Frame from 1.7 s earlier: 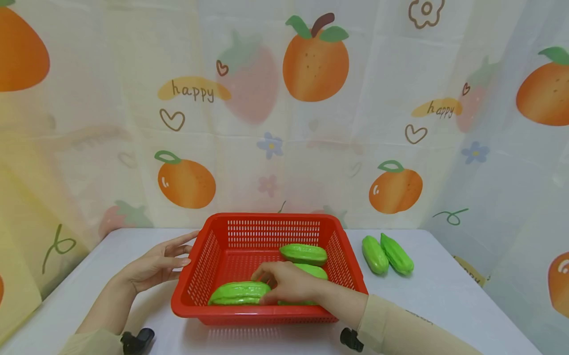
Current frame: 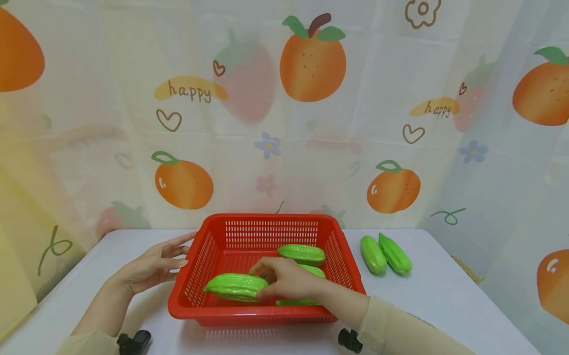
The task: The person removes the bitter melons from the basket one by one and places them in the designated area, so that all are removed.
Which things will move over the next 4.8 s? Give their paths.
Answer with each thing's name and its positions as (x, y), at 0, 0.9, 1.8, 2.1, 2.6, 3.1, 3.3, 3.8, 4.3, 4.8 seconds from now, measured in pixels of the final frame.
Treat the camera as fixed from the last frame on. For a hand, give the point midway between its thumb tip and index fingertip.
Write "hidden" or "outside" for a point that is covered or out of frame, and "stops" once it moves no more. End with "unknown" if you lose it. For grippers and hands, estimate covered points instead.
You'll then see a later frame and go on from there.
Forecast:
green bitter melon: (236, 287) (244, 265) (281, 229) (294, 221) (313, 215) (338, 212) (349, 214) (373, 217) (394, 225) (408, 234)
right hand: (248, 285) (254, 267) (288, 235) (300, 227) (319, 221) (342, 218) (352, 218) (375, 224) (398, 231) (412, 240)

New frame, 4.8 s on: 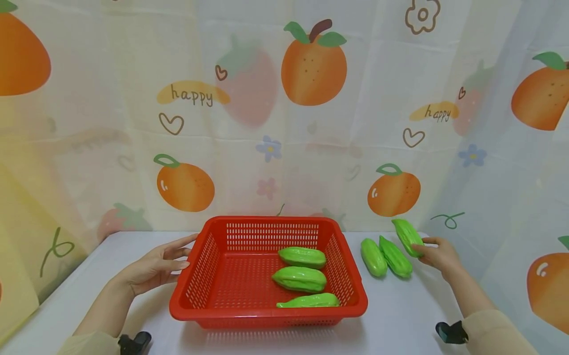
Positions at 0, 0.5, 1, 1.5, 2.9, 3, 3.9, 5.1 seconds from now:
green bitter melon: (408, 237) (415, 248) (415, 254) stops
right hand: (412, 242) (418, 253) (419, 257) (419, 260) (421, 246) (420, 244) (384, 225) (332, 225)

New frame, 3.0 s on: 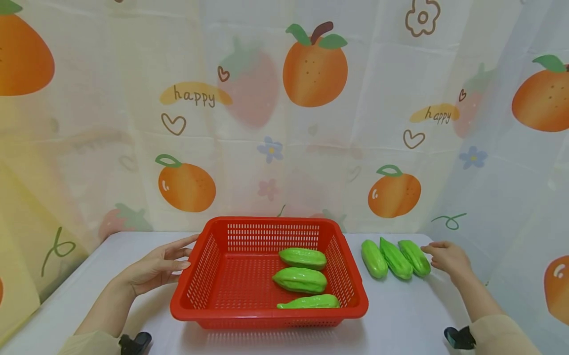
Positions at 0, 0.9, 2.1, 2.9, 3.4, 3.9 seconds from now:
right hand: (421, 246) (385, 226) (333, 226) (308, 229) (300, 229) (294, 235)

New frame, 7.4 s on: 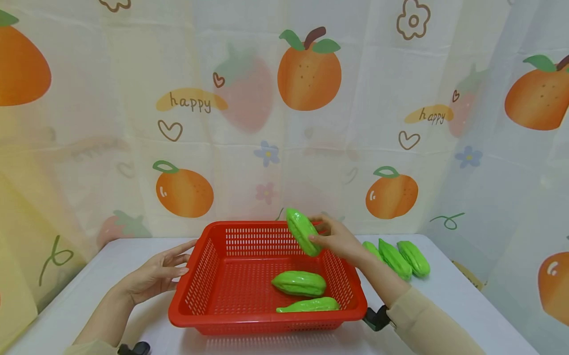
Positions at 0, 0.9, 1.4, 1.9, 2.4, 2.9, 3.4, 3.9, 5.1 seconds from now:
green bitter melon: (303, 232) (327, 226) (342, 233) (359, 235) (378, 245) (388, 263) (395, 284) (399, 300) (400, 310)
right hand: (302, 228) (326, 223) (342, 230) (360, 231) (377, 241) (388, 256) (392, 273) (395, 286) (396, 297)

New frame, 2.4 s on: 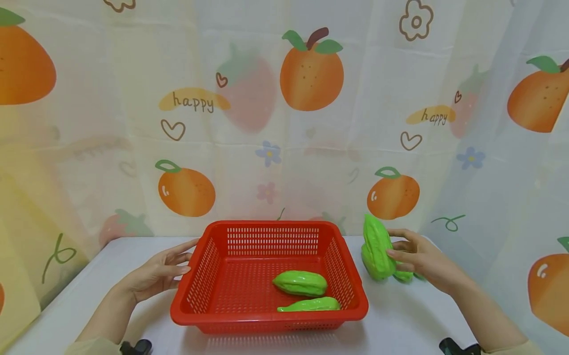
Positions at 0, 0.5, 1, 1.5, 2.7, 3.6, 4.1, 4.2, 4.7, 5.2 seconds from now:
green bitter melon: (379, 246) (389, 264) (396, 285) (400, 301) (400, 310) stops
right hand: (378, 241) (389, 257) (393, 273) (396, 286) (396, 298) (403, 294) (402, 276) (400, 272) (382, 259) (361, 247)

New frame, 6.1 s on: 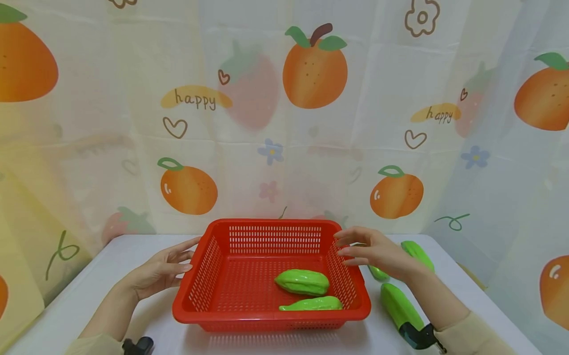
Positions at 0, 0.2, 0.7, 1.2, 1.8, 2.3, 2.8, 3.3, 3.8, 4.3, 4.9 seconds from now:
green bitter melon: (302, 282) (302, 282) (302, 282) (302, 282) (302, 282) (302, 282) (302, 282) (300, 279) (296, 270) (295, 264) (296, 254)
right hand: (333, 243) (323, 247) (303, 250) (296, 249) (292, 264) (297, 276) (300, 279) (298, 277) (293, 268) (292, 262) (293, 251)

